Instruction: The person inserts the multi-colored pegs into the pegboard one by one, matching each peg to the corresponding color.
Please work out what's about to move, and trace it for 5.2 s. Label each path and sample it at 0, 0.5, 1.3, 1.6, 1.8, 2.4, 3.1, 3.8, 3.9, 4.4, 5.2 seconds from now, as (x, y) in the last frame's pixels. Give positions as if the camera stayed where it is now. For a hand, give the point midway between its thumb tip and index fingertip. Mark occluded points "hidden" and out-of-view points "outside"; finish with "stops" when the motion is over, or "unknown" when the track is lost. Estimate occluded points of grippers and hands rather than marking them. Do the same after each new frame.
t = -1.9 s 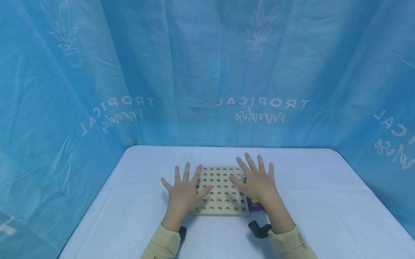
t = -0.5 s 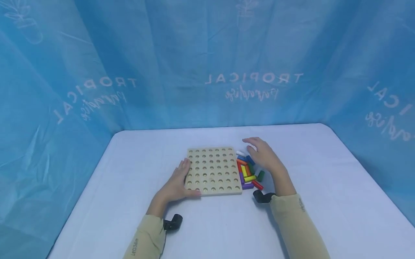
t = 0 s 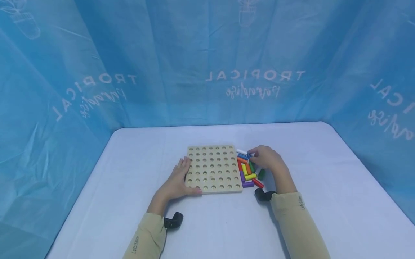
blue peg: (250, 155) (249, 154) (237, 141) (227, 141) (224, 142) stops
blue peg: (243, 156) (243, 156) (243, 156) (243, 156) (243, 156) (243, 156) (243, 156) (240, 154) (239, 153) (233, 141) (231, 141)
right hand: (250, 157) (249, 156) (237, 143) (227, 141) (225, 142) (224, 144) (240, 153) (241, 156) (240, 155) (234, 144) (231, 143)

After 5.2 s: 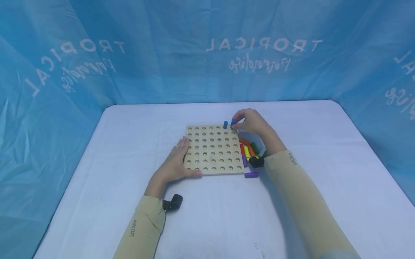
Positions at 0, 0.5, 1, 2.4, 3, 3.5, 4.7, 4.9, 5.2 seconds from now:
white peg: hidden hidden (243, 130) (239, 126) (234, 128) (228, 128) stops
right hand: (234, 125) (234, 127) (244, 131) (240, 128) (235, 129) (229, 130) (228, 131) (234, 130) (248, 136)

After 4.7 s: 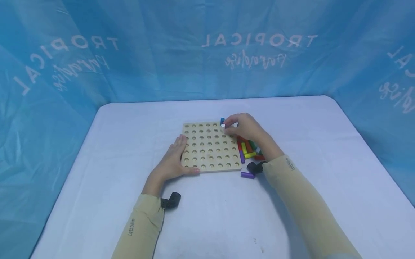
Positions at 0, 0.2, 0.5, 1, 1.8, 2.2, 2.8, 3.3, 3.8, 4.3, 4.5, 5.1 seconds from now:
white peg: (258, 150) (258, 150) (258, 150) (258, 150) (260, 146) (260, 146) (259, 145) (257, 142) (247, 130) (235, 122) (233, 123) (232, 126)
right hand: (225, 128) (231, 127) (245, 133) (259, 145) (260, 148) (259, 148) (258, 147) (257, 142) (247, 132) (234, 124) (232, 125) (232, 127)

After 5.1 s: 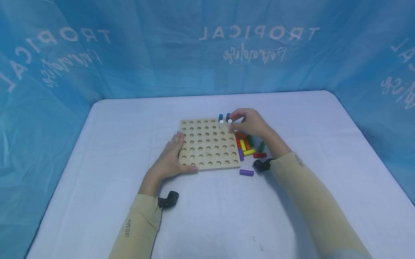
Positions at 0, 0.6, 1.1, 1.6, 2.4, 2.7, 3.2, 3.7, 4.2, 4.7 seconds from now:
orange peg: (241, 135) (239, 134) (241, 133) (241, 130) (240, 124) (234, 123) (225, 128) stops
purple peg: (246, 173) (246, 173) (246, 173) (246, 173) (246, 173) (246, 173) (246, 173) (246, 173) (247, 174) (247, 184)
right hand: (231, 123) (239, 133) (240, 135) (240, 131) (240, 126) (234, 125) (226, 129) stops

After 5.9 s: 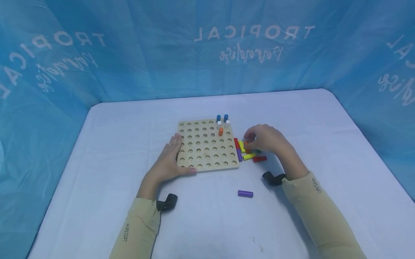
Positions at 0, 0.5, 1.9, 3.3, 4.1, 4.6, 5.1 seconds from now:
orange peg: (246, 145) (247, 146) (234, 130) (229, 130) stops
right hand: (246, 145) (248, 149) (235, 130) (230, 132) (242, 146) (242, 148) (241, 141)

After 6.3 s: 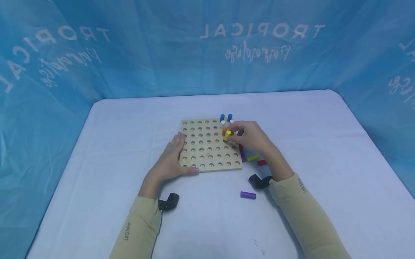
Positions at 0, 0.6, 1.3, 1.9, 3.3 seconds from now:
yellow peg: (253, 158) (253, 158) (253, 158) (252, 157) (239, 136)
right hand: (226, 136) (225, 139) (234, 138) (250, 156) (239, 137)

